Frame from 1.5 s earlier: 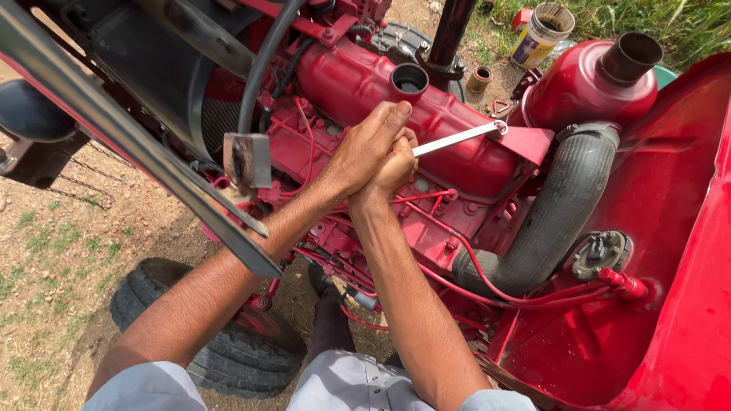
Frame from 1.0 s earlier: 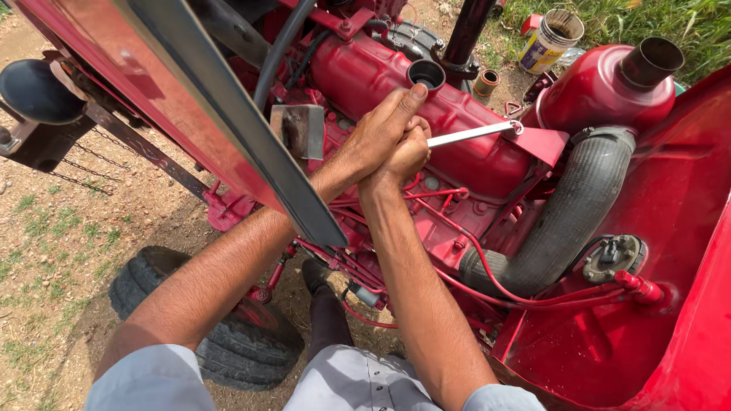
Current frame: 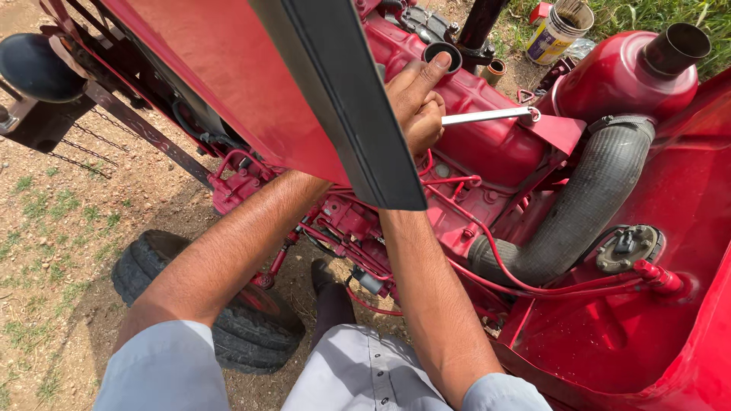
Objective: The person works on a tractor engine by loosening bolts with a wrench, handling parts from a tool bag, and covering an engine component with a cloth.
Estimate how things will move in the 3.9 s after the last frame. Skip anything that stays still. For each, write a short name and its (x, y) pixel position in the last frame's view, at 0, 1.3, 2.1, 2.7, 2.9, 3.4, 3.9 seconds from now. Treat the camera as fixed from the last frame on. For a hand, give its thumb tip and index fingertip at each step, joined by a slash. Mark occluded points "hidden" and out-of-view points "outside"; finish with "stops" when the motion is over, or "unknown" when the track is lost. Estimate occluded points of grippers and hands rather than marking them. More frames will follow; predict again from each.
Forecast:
silver ring wrench: (466, 118) outside outside outside outside outside outside
left hand: (433, 77)/(442, 68) outside outside outside outside outside outside
right hand: (421, 97)/(410, 99) outside outside outside outside outside outside

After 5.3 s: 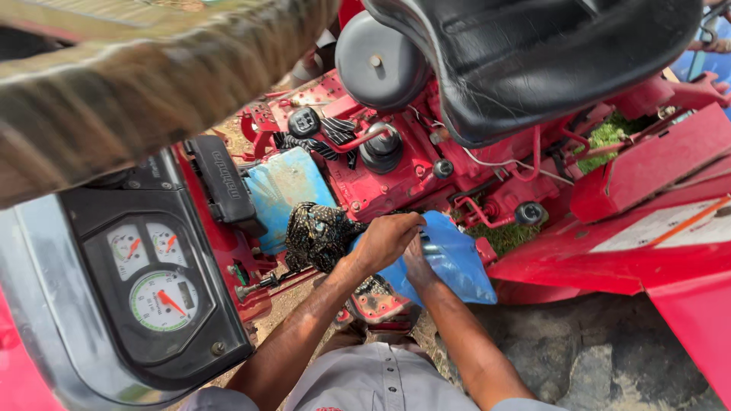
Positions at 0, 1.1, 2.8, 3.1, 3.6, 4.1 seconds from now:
blue plastic tool bag: (443, 260) (385, 261) (441, 215) (430, 207) (416, 187) (426, 223)
left hand: (418, 230)/(422, 223) outside (406, 191)/(395, 191) (397, 164)/(385, 169) (388, 153)/(379, 155) (398, 180)/(390, 181)
right hand: (412, 214)/(412, 203) (328, 240)/(315, 233) (406, 201)/(405, 196) (417, 233)/(421, 220) (428, 209)/(415, 199) (435, 272)/(417, 267)

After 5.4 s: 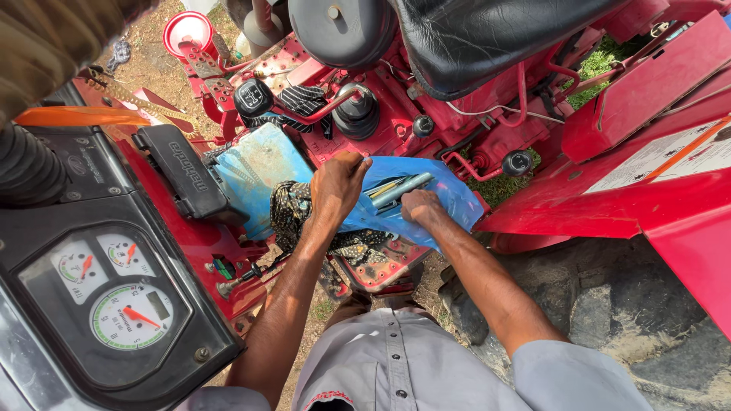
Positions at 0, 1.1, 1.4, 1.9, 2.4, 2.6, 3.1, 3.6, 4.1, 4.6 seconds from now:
blue plastic tool bag: (411, 200) (412, 185) (413, 187) (414, 186) (419, 188) (417, 183) (416, 187) (389, 191) (389, 178) (370, 174)
left hand: (371, 162)/(359, 172) (374, 156)/(363, 162) (378, 154)/(364, 164) (381, 159)/(369, 169) (377, 151)/(363, 163) (379, 149)/(366, 160) (375, 157)/(364, 164) (371, 163)/(361, 170) (357, 145)/(349, 150) (389, 174)/(388, 174)
right hand: (408, 210)/(410, 208) (414, 192)/(411, 191) (405, 199)/(401, 195) (416, 171)/(415, 167) (420, 203)/(422, 197) (404, 206)/(400, 201) (415, 202)/(413, 201) (379, 177)/(378, 177) (449, 196)/(454, 183) (464, 186)/(453, 191)

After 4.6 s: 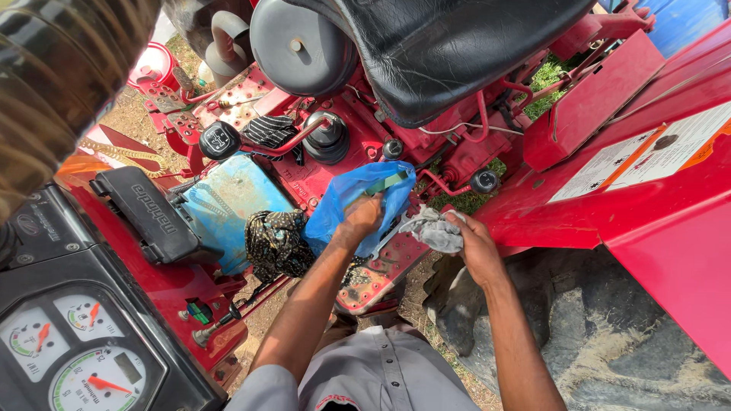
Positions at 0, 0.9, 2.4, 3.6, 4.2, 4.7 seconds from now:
blue plastic tool bag: (360, 203) (354, 219) (381, 220) (381, 220) hidden hidden
small grey rag: (434, 229) hidden outside hidden hidden hidden
black and white striped cloth: (268, 134) (268, 134) (304, 145) outside hidden outside
left hand: (378, 203)/(378, 203) (377, 295)/(378, 279) (287, 139)/(281, 130) outside outside outside
right hand: (450, 216)/(439, 221) (390, 194)/(396, 191) outside outside outside outside

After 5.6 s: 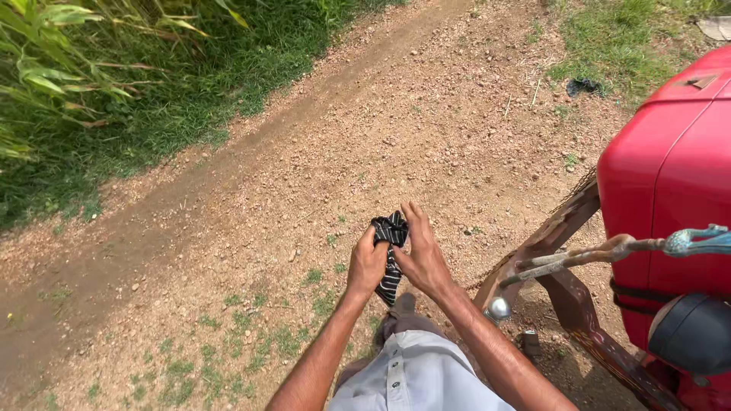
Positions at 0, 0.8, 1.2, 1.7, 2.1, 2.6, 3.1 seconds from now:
black and white striped cloth: (389, 249) (463, 124) (491, 84) (583, 12) outside outside outside
left hand: (381, 242)/(385, 234) (472, 117)/(473, 124) (506, 75)/(504, 84) (601, 3)/(617, 7) outside outside outside
right hand: (400, 243)/(413, 201) (486, 143)/(484, 133) (548, 100)/(544, 97) (625, 62)/(626, 61) (691, 147)/(692, 148) outside outside

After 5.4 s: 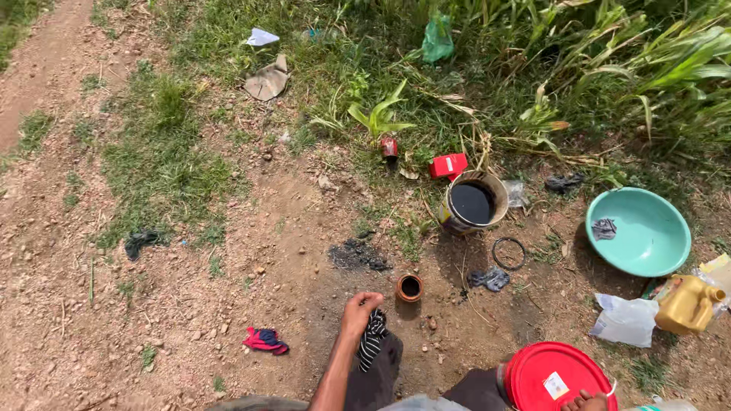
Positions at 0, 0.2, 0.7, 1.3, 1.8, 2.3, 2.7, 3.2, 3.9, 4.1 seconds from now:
black and white striped cloth: (372, 337) (299, 306) (201, 273) (157, 265) (33, 291) outside outside outside outside outside
red lidded bucket: hidden (493, 330) (388, 264) (304, 155) (158, 170) outside outside outside outside outside
left hand: (379, 296)/(378, 296) (294, 271)/(295, 262) (190, 244)/(197, 235) (133, 259)/(144, 256) (0, 304)/(16, 302) outside outside outside outside outside

